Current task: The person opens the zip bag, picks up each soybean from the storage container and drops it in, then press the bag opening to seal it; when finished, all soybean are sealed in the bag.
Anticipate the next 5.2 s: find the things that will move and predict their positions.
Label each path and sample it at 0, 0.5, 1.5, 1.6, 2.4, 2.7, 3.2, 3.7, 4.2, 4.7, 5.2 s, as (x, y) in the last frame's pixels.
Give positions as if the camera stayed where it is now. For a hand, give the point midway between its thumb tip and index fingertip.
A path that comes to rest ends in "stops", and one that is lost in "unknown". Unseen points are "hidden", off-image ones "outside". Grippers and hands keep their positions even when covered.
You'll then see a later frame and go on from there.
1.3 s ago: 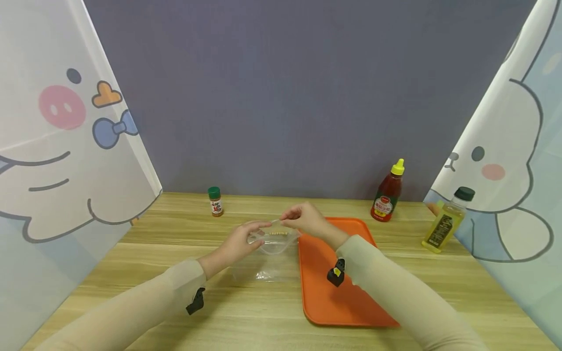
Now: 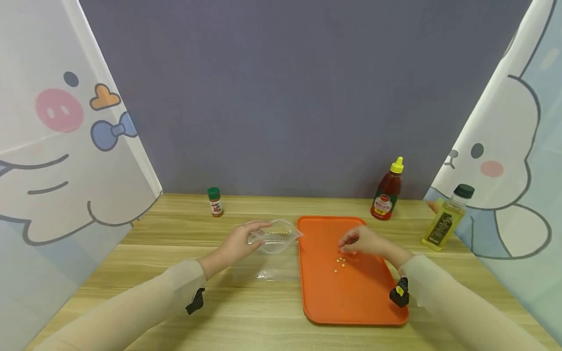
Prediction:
soybean: (344, 260) (344, 260) (346, 254) (345, 249) (303, 221) (287, 219) hidden hidden hidden hidden hidden
right hand: (341, 253) (345, 265) (347, 257) (346, 253) (302, 225) (285, 224) (286, 226) (309, 231) (329, 244) (339, 260) (341, 264)

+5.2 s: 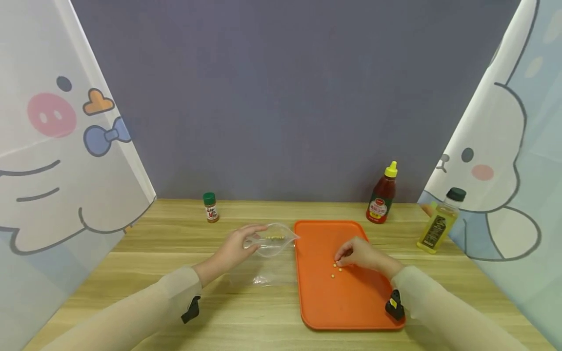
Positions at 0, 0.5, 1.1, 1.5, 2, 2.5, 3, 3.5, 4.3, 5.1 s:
soybean: (337, 262) (338, 255) (324, 235) (305, 226) (282, 227) hidden hidden hidden hidden hidden
right hand: (338, 268) (339, 258) (324, 239) (304, 231) (279, 231) (281, 232) (309, 233) (334, 250) (342, 277) (340, 266)

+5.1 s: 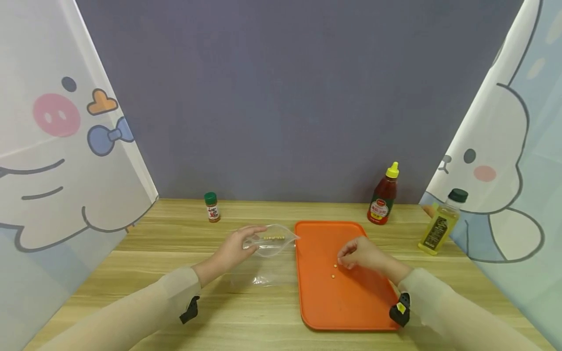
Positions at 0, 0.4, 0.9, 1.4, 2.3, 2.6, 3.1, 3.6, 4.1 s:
soybean: (339, 262) (328, 245) (299, 231) (281, 227) hidden hidden hidden hidden hidden
right hand: (340, 266) (328, 248) (298, 236) (278, 231) (311, 234) (326, 242) (337, 266) (335, 272) (336, 266)

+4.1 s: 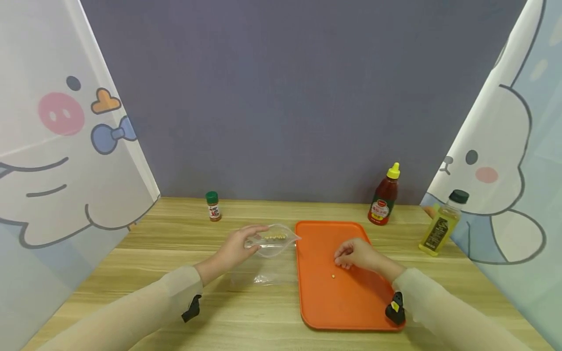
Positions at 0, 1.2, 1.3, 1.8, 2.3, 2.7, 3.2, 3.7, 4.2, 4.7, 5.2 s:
soybean: (335, 260) (294, 229) (290, 227) (278, 239) hidden hidden hidden hidden hidden hidden hidden
soybean: (334, 276) (334, 276) (334, 276) (334, 276) (334, 276) (334, 276) (334, 276) (331, 275) (331, 269) (321, 247) (297, 230)
right hand: (336, 266) (291, 233) (289, 232) (281, 228) (300, 232) (325, 246) (335, 269) (332, 280) (332, 274) (320, 252) (295, 234)

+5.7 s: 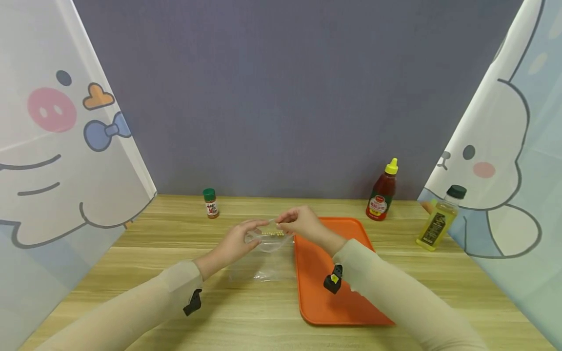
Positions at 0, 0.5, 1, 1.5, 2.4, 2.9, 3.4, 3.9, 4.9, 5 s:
clear zip bag: (270, 237) (271, 237) (270, 235) (267, 232) (262, 229) (261, 228) (260, 227) (261, 229) stops
left hand: (263, 236) (263, 236) (261, 234) (254, 225) (232, 219) (230, 212) (229, 210) (253, 208) (278, 219) (278, 218)
right hand: (275, 229) (285, 224) (295, 238) (291, 229) (287, 219) (285, 217) stops

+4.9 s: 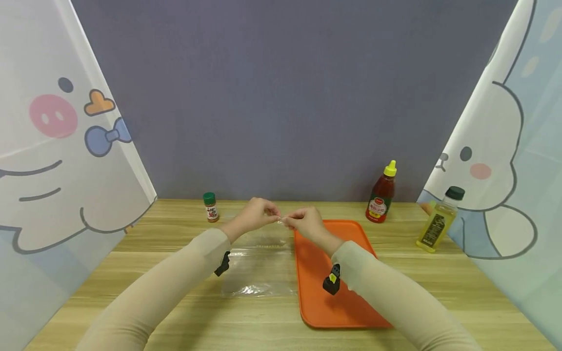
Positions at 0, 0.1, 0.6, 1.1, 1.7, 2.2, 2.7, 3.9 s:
clear zip bag: (262, 235) (262, 235) (262, 235) (262, 235) (263, 236) (262, 235) (253, 235) (250, 238)
left hand: (279, 221) (278, 221) (269, 219) (254, 219) (236, 219) (229, 219) (219, 221) (225, 228)

